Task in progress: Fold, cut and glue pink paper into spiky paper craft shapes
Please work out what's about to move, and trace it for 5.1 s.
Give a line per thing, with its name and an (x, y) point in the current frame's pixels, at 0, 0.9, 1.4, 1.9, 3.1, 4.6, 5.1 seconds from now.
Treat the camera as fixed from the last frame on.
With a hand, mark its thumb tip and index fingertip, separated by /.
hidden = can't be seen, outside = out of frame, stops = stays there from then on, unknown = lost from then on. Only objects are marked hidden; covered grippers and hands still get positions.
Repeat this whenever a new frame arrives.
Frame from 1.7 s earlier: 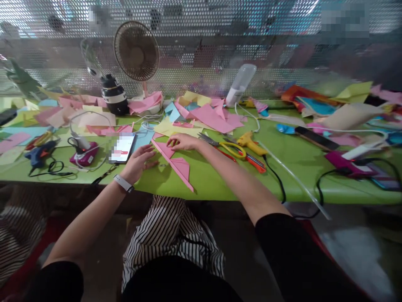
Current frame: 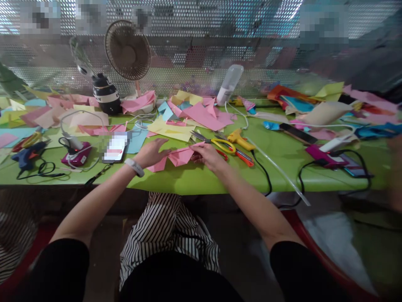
folded pink paper piece: (172, 157) (177, 161) (171, 162) (168, 162) (173, 161) (175, 157) (184, 154)
left hand: (174, 154)/(172, 144) (185, 176)/(176, 165) (185, 180)/(177, 165) (183, 184)/(178, 166) (160, 158)/(161, 153) (166, 157)/(167, 154) (147, 140)/(146, 136)
right hand: (186, 147)/(190, 149) (191, 152)/(192, 155) (180, 159)/(176, 151) (174, 159)/(172, 154) (192, 193)/(184, 186) (182, 156)/(184, 157) (191, 157)/(193, 158)

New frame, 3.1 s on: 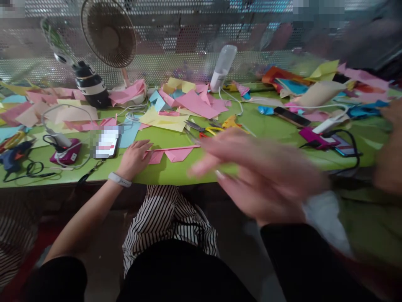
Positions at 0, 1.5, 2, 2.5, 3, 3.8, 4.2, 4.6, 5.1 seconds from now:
folded pink paper piece: (166, 154) (168, 149) (177, 146) (164, 135) (160, 109) (154, 129) (173, 117) (165, 136) (167, 143)
left hand: (153, 151)/(153, 146) (159, 150)/(159, 146) (137, 133)/(137, 129) (157, 125)/(158, 129) (160, 125)/(163, 124) (157, 125)/(163, 122) (139, 92)/(153, 117) (167, 124)/(162, 128) (163, 124)/(160, 128)
right hand: (187, 184)/(178, 177) (175, 147)/(178, 149) (184, 148)/(186, 148) (165, 137)/(168, 135) (173, 129)/(169, 128) (171, 145)/(159, 141) (174, 107)/(169, 110) (169, 106)/(169, 122) (168, 128)/(174, 130)

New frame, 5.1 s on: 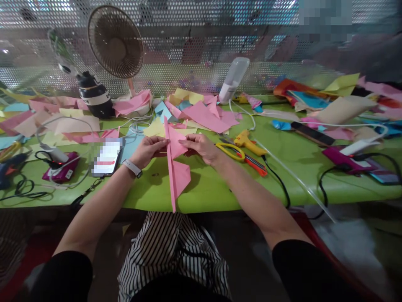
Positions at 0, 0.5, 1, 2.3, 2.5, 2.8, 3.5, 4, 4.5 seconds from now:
folded pink paper piece: (175, 162) (175, 165) (181, 168) (180, 169) (180, 169) (181, 169) (178, 168) (174, 167) (178, 169)
left hand: (171, 142)/(168, 144) (172, 145)/(170, 146) (170, 146)/(170, 142) (178, 152)/(170, 155) (177, 152)/(171, 154) (177, 153)/(171, 154) (170, 142)/(172, 138) (172, 143)/(170, 144) (169, 146)/(170, 143)

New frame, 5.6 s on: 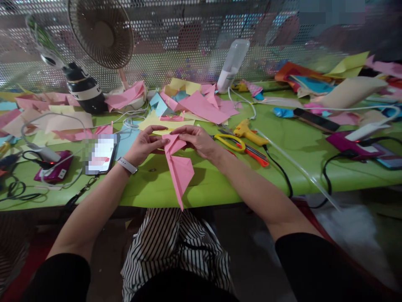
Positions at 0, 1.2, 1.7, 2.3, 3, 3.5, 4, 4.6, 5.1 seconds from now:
left hand: (169, 142)/(165, 130) (169, 140)/(167, 134) (167, 136)/(166, 136) (164, 142)/(169, 138) (169, 144)/(165, 133) (169, 145)/(167, 131) (169, 142)/(168, 139) stops

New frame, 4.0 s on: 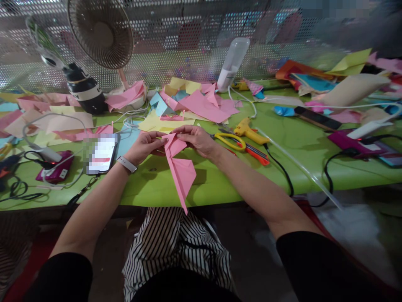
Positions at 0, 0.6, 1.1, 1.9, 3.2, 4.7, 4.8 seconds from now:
folded pink paper piece: (180, 164) (178, 163) (177, 165) (174, 165) (168, 135) (158, 128) (158, 128)
left hand: (169, 141)/(168, 139) (165, 138)/(165, 135) (166, 141)/(167, 137) (170, 141)/(166, 136) (133, 115)/(138, 132) (167, 121)/(171, 124) (168, 123)/(170, 125)
right hand: (175, 138)/(172, 133) (175, 138)/(175, 134) (176, 139)/(172, 135) (176, 136)/(171, 134) (185, 117)/(195, 130) (173, 134)/(180, 135) (173, 135)/(180, 136)

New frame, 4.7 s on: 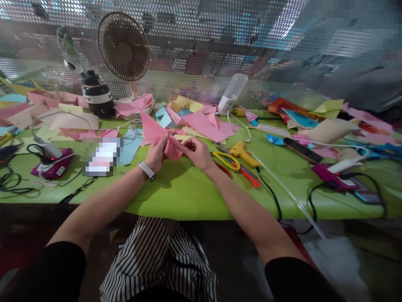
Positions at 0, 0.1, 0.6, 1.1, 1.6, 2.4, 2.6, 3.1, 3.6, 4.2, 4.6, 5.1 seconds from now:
left hand: (173, 133)/(175, 136) (173, 135)/(174, 137) (170, 135)/(174, 138) (170, 135)/(171, 138) (172, 135)/(172, 139) (178, 143)/(178, 140) (179, 142)/(179, 140) (178, 141)/(179, 139) (178, 141)/(178, 140) (177, 140)/(177, 139) (175, 138)/(175, 137) (179, 142)/(177, 138)

